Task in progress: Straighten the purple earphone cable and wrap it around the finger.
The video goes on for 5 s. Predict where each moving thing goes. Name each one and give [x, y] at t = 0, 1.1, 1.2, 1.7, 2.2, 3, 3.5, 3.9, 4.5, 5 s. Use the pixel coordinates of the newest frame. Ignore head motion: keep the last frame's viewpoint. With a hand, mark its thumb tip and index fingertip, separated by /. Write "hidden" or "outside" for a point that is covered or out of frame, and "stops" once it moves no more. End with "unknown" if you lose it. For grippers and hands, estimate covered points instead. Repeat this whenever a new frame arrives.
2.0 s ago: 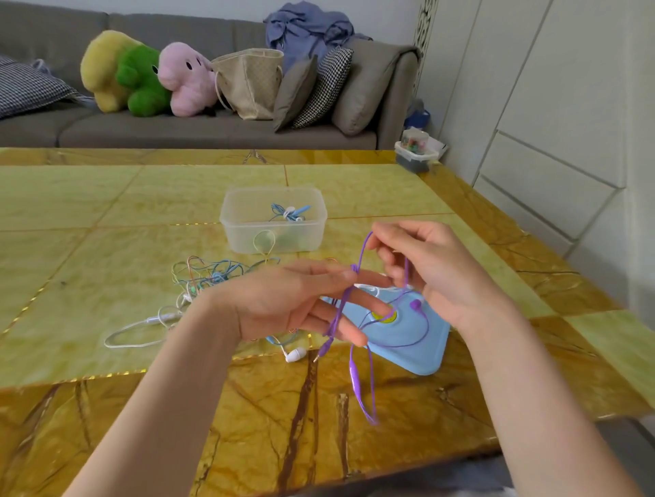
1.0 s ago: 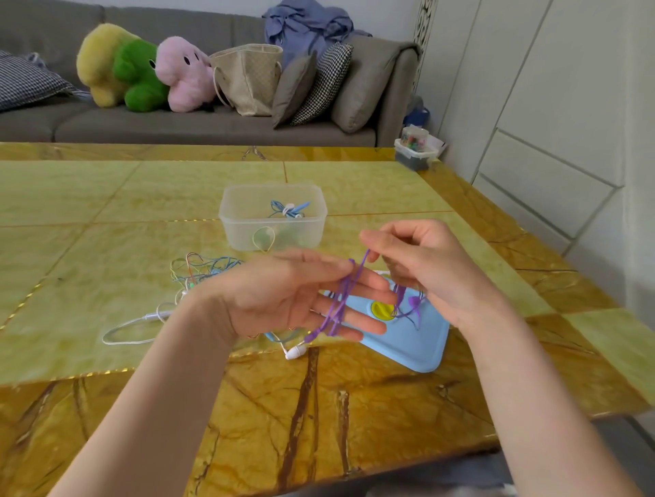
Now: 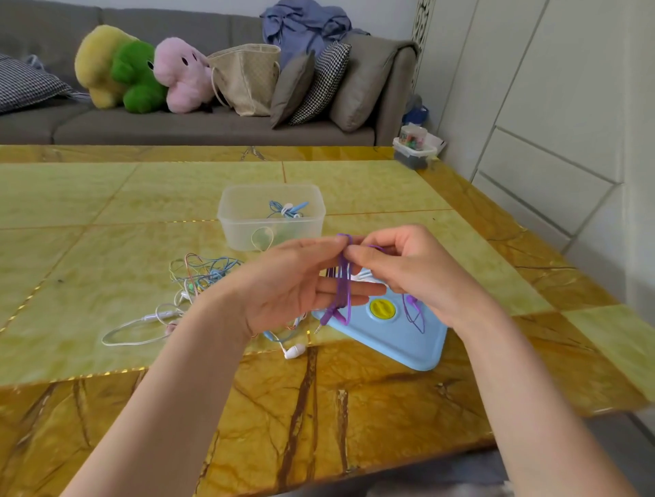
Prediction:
purple earphones: [342, 282] [341, 275] [346, 272] [312, 251] [358, 314] [330, 246] [331, 243] [341, 254] [364, 262] [360, 264]
left hand: [349, 242]/[380, 250] [357, 228]/[404, 255] [357, 221]/[401, 240] [301, 192]/[333, 220] [386, 284]/[413, 309] [330, 204]/[358, 191] [345, 207]/[385, 213] [349, 219]/[393, 243] [363, 240]/[364, 262] [360, 255]/[367, 280]
right hand: [345, 248]/[353, 266] [367, 236]/[371, 257] [346, 243]/[354, 266] [330, 255]/[339, 273] [371, 216]/[392, 254] [335, 255]/[328, 255] [343, 259]/[331, 235] [351, 254]/[343, 236] [373, 247]/[376, 254] [365, 249]/[365, 246]

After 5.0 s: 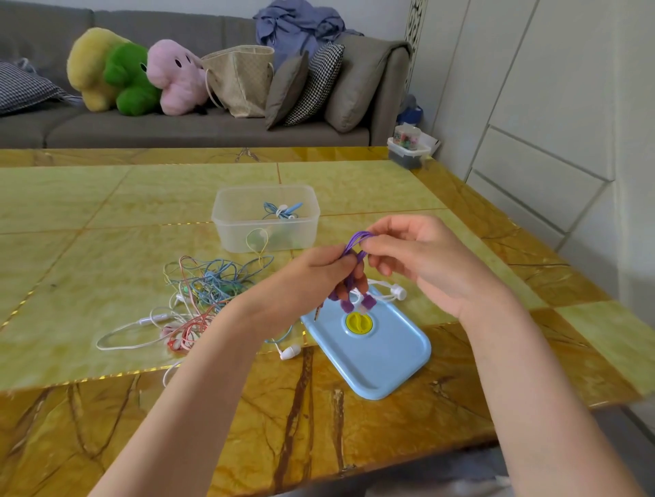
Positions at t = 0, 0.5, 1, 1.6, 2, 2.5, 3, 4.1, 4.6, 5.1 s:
purple earphones: [353, 264] [351, 273] [346, 266] [324, 281] [290, 270] [326, 285] [325, 287] [337, 259] [322, 253] [308, 258]
white magnetic cable tie: hidden hidden hidden hidden [344, 289] [356, 272] [353, 275] [394, 254] [344, 257] [329, 264]
bunch of white cable ties: [377, 292] [377, 292] [377, 292] [377, 292] [344, 290] [352, 275] [354, 277] [358, 290] stops
left hand: [353, 255]/[360, 280] [353, 253]/[375, 264] [357, 235]/[368, 269] [345, 257]/[339, 280] [296, 268]/[302, 286] [331, 268]/[340, 285] [326, 271]/[341, 279] [329, 264]/[337, 283] [327, 237]/[337, 257] [315, 241]/[323, 251]
right hand: [358, 249]/[358, 246] [357, 251]/[357, 249] [356, 246]/[356, 241] [335, 246]/[334, 244] [347, 296]/[332, 286] [369, 258]/[359, 261] [373, 274]/[360, 275] [403, 247]/[396, 242] [351, 253]/[348, 248] [336, 246]/[335, 248]

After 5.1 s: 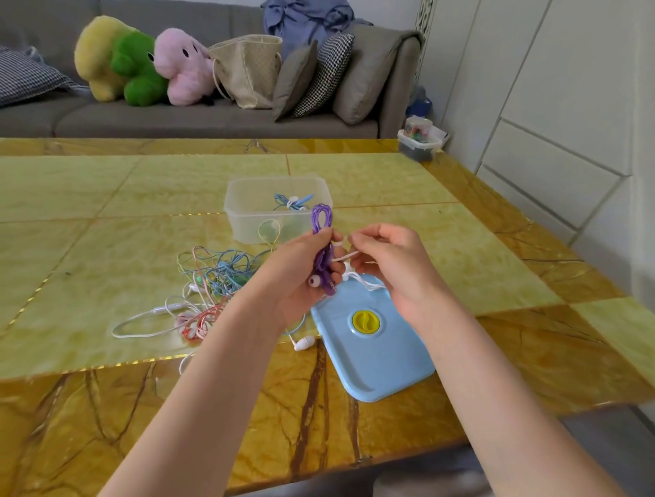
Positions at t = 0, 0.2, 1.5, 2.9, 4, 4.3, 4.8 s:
purple earphones: [323, 249] [319, 254] [366, 270] [360, 260] [325, 242] [317, 255] [337, 242]
white magnetic cable tie: [344, 255] [351, 243] [360, 262] [367, 250] [332, 245] [330, 251] [341, 236]
left hand: [331, 232]/[339, 242] [324, 239]/[334, 252] [371, 280]/[366, 291] [375, 254]/[379, 275] [311, 237]/[312, 256] [318, 245]/[313, 264] [322, 232]/[337, 240]
right hand: [351, 238]/[351, 239] [359, 225]/[360, 224] [349, 251]/[355, 253] [360, 238]/[357, 225] [323, 250]/[323, 257] [318, 263]/[318, 237] [328, 246]/[335, 236]

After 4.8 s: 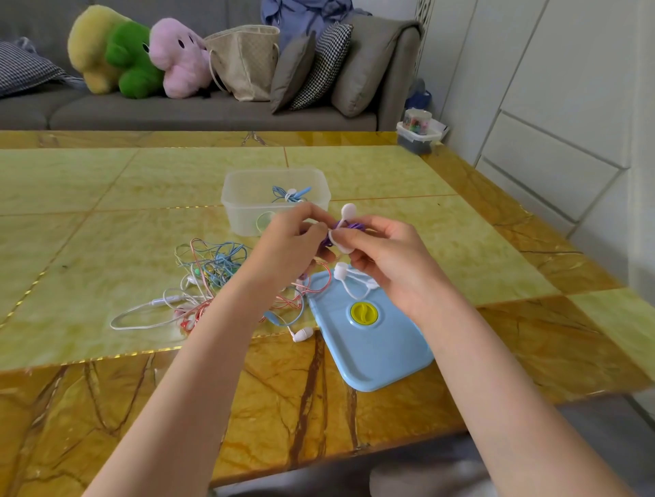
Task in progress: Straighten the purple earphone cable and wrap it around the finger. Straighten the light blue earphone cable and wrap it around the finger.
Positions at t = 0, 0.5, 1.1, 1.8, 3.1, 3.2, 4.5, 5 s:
purple earphones: [336, 234] [334, 231] [328, 228] [325, 233] [281, 194] stops
white magnetic cable tie: [340, 227] [341, 221] [326, 223] [328, 230] [286, 199] stops
tangle of multicolored earphones: [212, 282] [212, 282] [212, 282] [212, 282] [212, 282] [212, 282] [249, 288] [280, 264]
left hand: [321, 224]/[335, 231] [349, 210]/[341, 224] [306, 207]/[312, 217] [332, 226]/[338, 233] [297, 236]/[301, 239] [300, 254]/[295, 260] [290, 209]/[295, 192] [260, 264]/[265, 239]
right hand: [327, 237]/[333, 228] [332, 238]/[333, 236] [337, 222]/[342, 219] [341, 227]/[338, 215] [328, 226]/[322, 228] [341, 259]/[326, 259] [275, 264]/[275, 253] [339, 211]/[341, 199]

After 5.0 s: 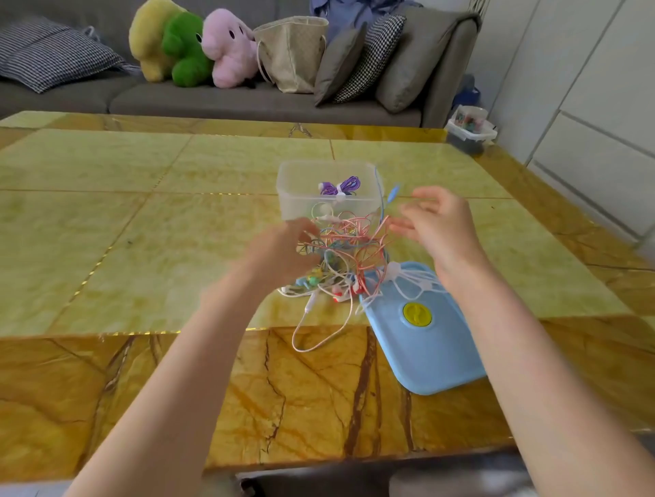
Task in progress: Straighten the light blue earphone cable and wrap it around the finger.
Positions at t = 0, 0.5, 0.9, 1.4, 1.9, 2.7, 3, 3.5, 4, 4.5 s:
light blue earphones: hidden hidden hidden hidden [340, 255] [418, 199] [412, 169] [484, 161] [457, 173] [390, 185]
tangle of multicolored earphones: [340, 256] [325, 250] [294, 237] [311, 262] [324, 273] [315, 261] [313, 265] [314, 276] [278, 254] [278, 254]
left hand: [314, 255]/[319, 230] [301, 202]/[310, 210] [275, 174]/[287, 165] [303, 210]/[313, 208] [310, 243]/[322, 228] [291, 216]/[300, 237] [288, 200]/[288, 210] [320, 274]/[338, 245] [351, 249]/[357, 269] [358, 200]/[344, 236]
right hand: [400, 207]/[401, 195] [348, 250]/[349, 241] [355, 256]/[351, 261] [392, 240]/[353, 249] [345, 242]/[346, 254] [408, 208]/[404, 213] [417, 165]/[413, 172] [509, 141]/[509, 147] [466, 164]/[469, 160] [375, 192]/[371, 186]

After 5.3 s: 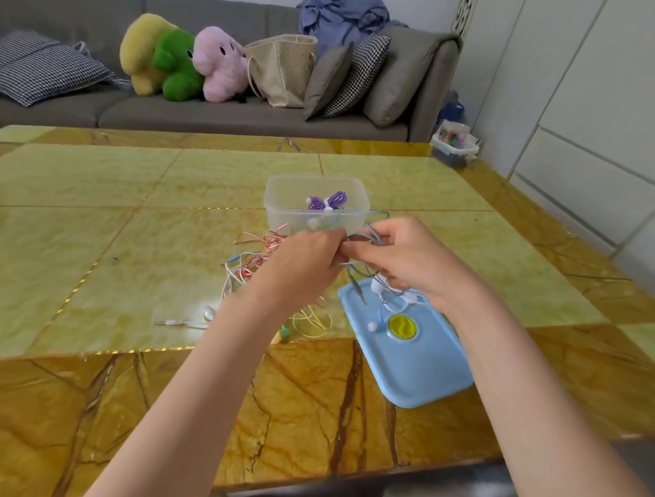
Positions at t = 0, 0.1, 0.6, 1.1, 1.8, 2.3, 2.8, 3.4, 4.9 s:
light blue earphones: [365, 251] [361, 249] [350, 256] [384, 217] [447, 202] [457, 180] [475, 196] [468, 187] [381, 247]
tangle of multicolored earphones: [264, 272] [264, 272] [264, 272] [258, 273] [286, 271] [256, 273] stops
left hand: [341, 245]/[337, 249] [351, 251]/[344, 250] [319, 231]/[321, 242] [332, 250]/[341, 245] [259, 259]/[275, 235] [320, 266]/[331, 260] [343, 284]/[336, 276] [328, 273]/[340, 274] [365, 224]/[378, 212]
right hand: [339, 246]/[350, 256] [343, 242]/[349, 241] [318, 256]/[347, 270] [389, 184]/[383, 210] [459, 189]/[447, 194] [474, 164]/[460, 170] [496, 184]/[474, 184] [484, 172]/[462, 170] [391, 211]/[383, 191]

